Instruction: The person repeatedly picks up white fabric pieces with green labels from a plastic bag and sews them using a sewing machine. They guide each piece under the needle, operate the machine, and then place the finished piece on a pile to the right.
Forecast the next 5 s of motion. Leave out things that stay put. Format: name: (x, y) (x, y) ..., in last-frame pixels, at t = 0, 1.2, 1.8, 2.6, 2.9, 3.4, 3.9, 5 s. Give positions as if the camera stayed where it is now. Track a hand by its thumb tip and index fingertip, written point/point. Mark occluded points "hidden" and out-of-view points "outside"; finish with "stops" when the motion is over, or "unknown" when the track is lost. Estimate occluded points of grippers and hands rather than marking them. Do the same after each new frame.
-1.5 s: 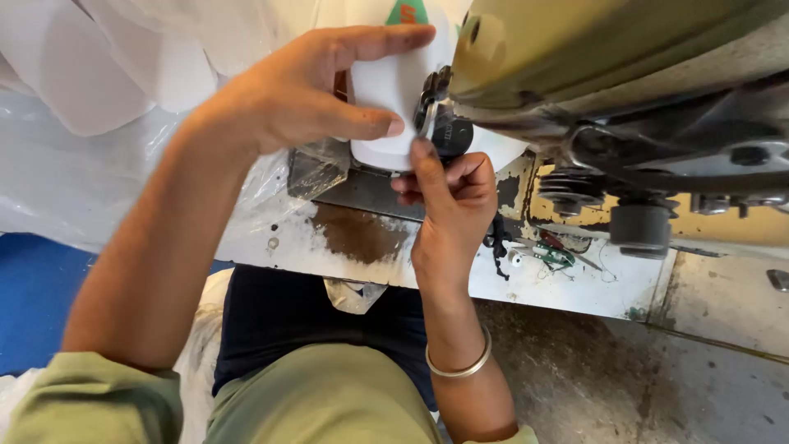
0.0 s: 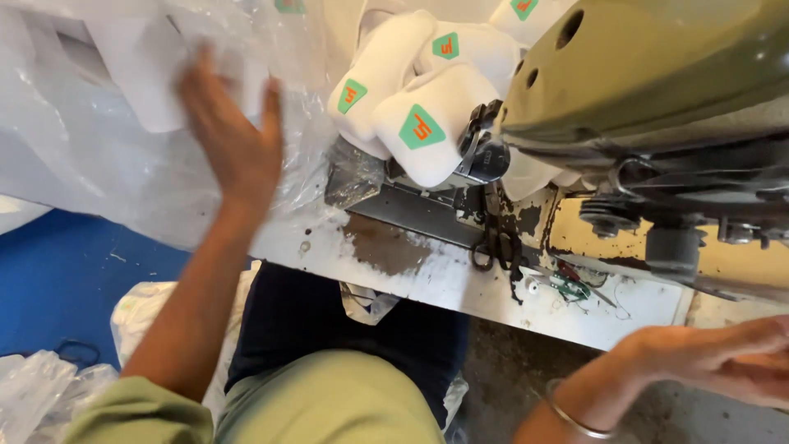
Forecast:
white fabric piece with green label: hidden (393, 278) (436, 165) (452, 129) (457, 106) (410, 110) (411, 168) (430, 133)
left hand: (280, 88)/(226, 50) (393, 327)/(414, 286) (476, 221)/(473, 143) (457, 185)/(495, 95) (455, 161)/(510, 73) (452, 166)/(425, 89) (432, 220)/(427, 185) (181, 120)/(84, 82)

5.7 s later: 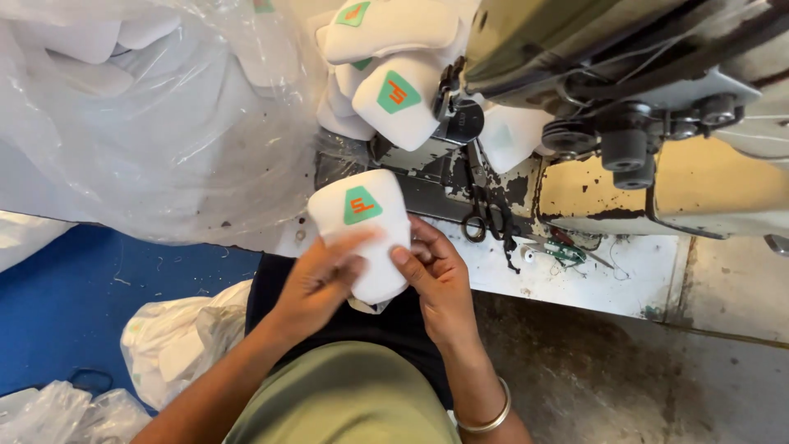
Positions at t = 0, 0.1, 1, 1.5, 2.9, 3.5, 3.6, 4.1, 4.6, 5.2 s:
white fabric piece with green label: (364, 234) (379, 227) (402, 108) (412, 90) (381, 112) (400, 95) stops
white fabric piece with green label: hidden hidden hidden hidden hidden hidden hidden (298, 213) (381, 247) (393, 140)
left hand: (338, 247)/(338, 211) (389, 266)/(405, 237) (432, 170)/(432, 82) (419, 140)/(445, 56) (411, 145)/(402, 104) (256, 76)/(201, 48) (260, 74)/(182, 31) (293, 257)/(283, 221) (395, 294)/(410, 253) (448, 193)/(426, 108)
right hand: (402, 251)/(402, 222) (418, 248)/(418, 218) unknown

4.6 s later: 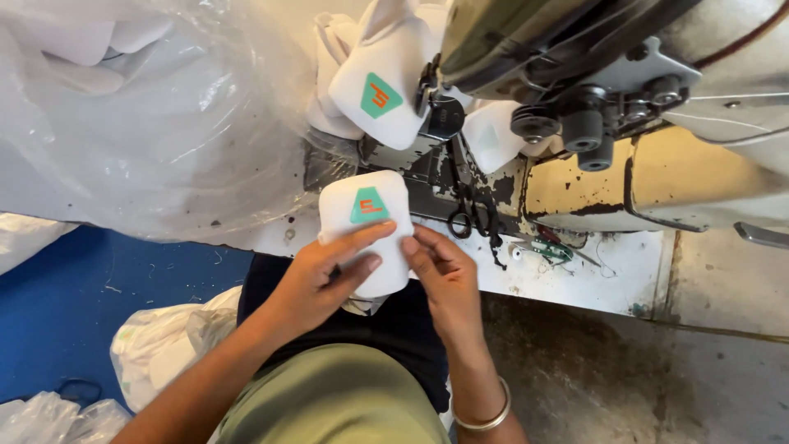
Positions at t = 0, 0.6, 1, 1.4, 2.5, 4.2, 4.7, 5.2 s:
white fabric piece with green label: (366, 231) (378, 115) (383, 76) (383, 75) (347, 105) (407, 85) stops
clear plastic bag of fabric pieces: (154, 117) (154, 117) (154, 117) (154, 117) (154, 117) (154, 117) (132, 64) (116, 87)
left hand: (377, 268)/(390, 226) (425, 165)/(401, 83) (420, 138)/(411, 53) (404, 131)/(408, 47) (356, 130)/(342, 101) (216, 200)/(212, 177) outside outside
right hand: (409, 248)/(403, 226) (444, 117)/(467, 121) (686, 185)/(726, 199) (526, 152)/(550, 146) (421, 104)/(438, 130) outside (297, 187)/(305, 167) (220, 169)/(274, 109)

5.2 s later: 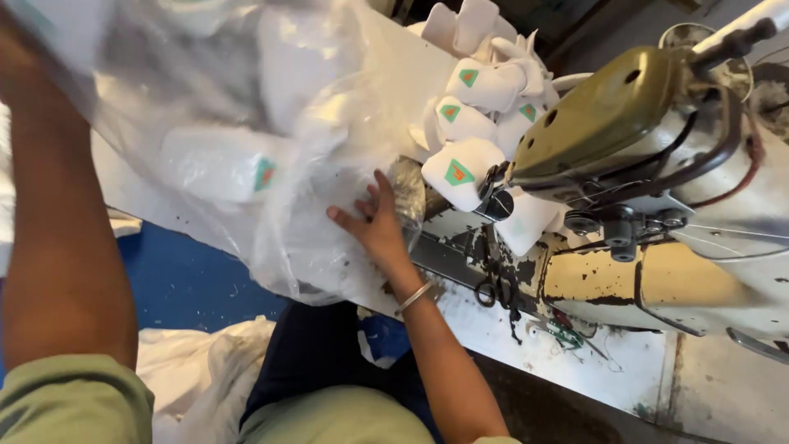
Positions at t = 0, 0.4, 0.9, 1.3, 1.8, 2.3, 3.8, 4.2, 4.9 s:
white fabric piece with green label: hidden (364, 178) (404, 213) (388, 311) (441, 328) (450, 339) (466, 181) (475, 160) (441, 194)
clear plastic bag of fabric pieces: (240, 136) (219, 134) (247, 155) stops
left hand: (14, 41)/(23, 28) (185, 180)/(175, 182) (173, 204)/(129, 198) (356, 314)/(362, 271) (435, 356)/(448, 333) (452, 366)/(445, 314) (488, 222)/(505, 167) (488, 182)/(511, 142) (463, 212)/(459, 190)
right hand: (333, 214)/(375, 176) (369, 196)/(377, 185) (413, 232)/(410, 228) (426, 341)/(423, 325) (451, 386)/(460, 345) (484, 374)/(479, 350) (657, 271)/(657, 272) (507, 195)/(520, 217) (512, 197)/(521, 218)

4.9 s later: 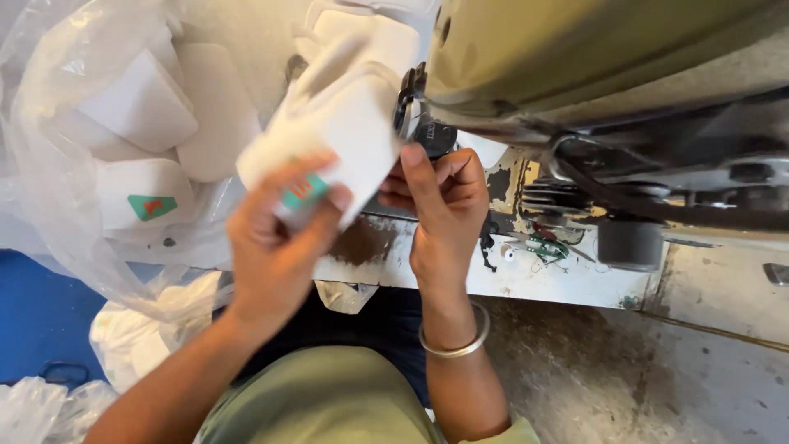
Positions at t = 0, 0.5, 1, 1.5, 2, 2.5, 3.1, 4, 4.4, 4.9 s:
white fabric piece with green label: (327, 148) (353, 116) (358, 113) (358, 113) (358, 113) (358, 113) (358, 113) hidden hidden hidden
white fabric piece with green label: (144, 197) (144, 197) (229, 235) (308, 270) (355, 271) (362, 152) (345, 121) (322, 97) (345, 152) (357, 101)
left hand: (338, 195)/(324, 159) (378, 169)/(374, 117) (180, 227)/(136, 173) (249, 331)/(215, 289) (367, 362)/(386, 321) (405, 239)/(386, 139) (356, 214)/(376, 103) (328, 155)/(309, 112) (374, 227)/(362, 183) (370, 147)/(377, 97)
right hand: (414, 155)/(437, 183) (579, 210)/(617, 209) unknown

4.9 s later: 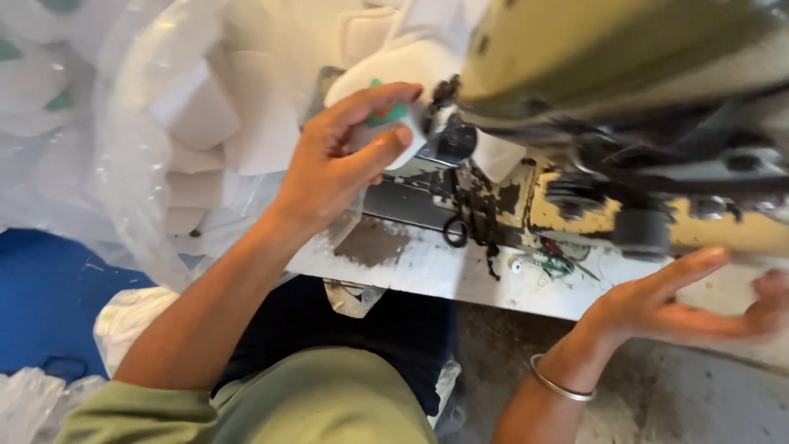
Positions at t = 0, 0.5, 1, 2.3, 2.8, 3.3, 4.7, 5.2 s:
white fabric piece with green label: (195, 105) (189, 95) (364, 271) (390, 136) (391, 128) (390, 94) (383, 101) (285, 180)
left hand: (401, 135)/(408, 94) (205, 142)/(137, 94) (302, 335)/(309, 286) (432, 203)/(428, 107) (392, 190)/(416, 93) (400, 144)/(422, 60) (402, 136)/(403, 83) outside
right hand: (713, 258)/(749, 284) (522, 249)/(553, 243) (385, 294)/(367, 266) (773, 252)/outside (515, 213)/(532, 211) (432, 158)/(456, 184) (730, 261)/outside (556, 265)/(584, 267)

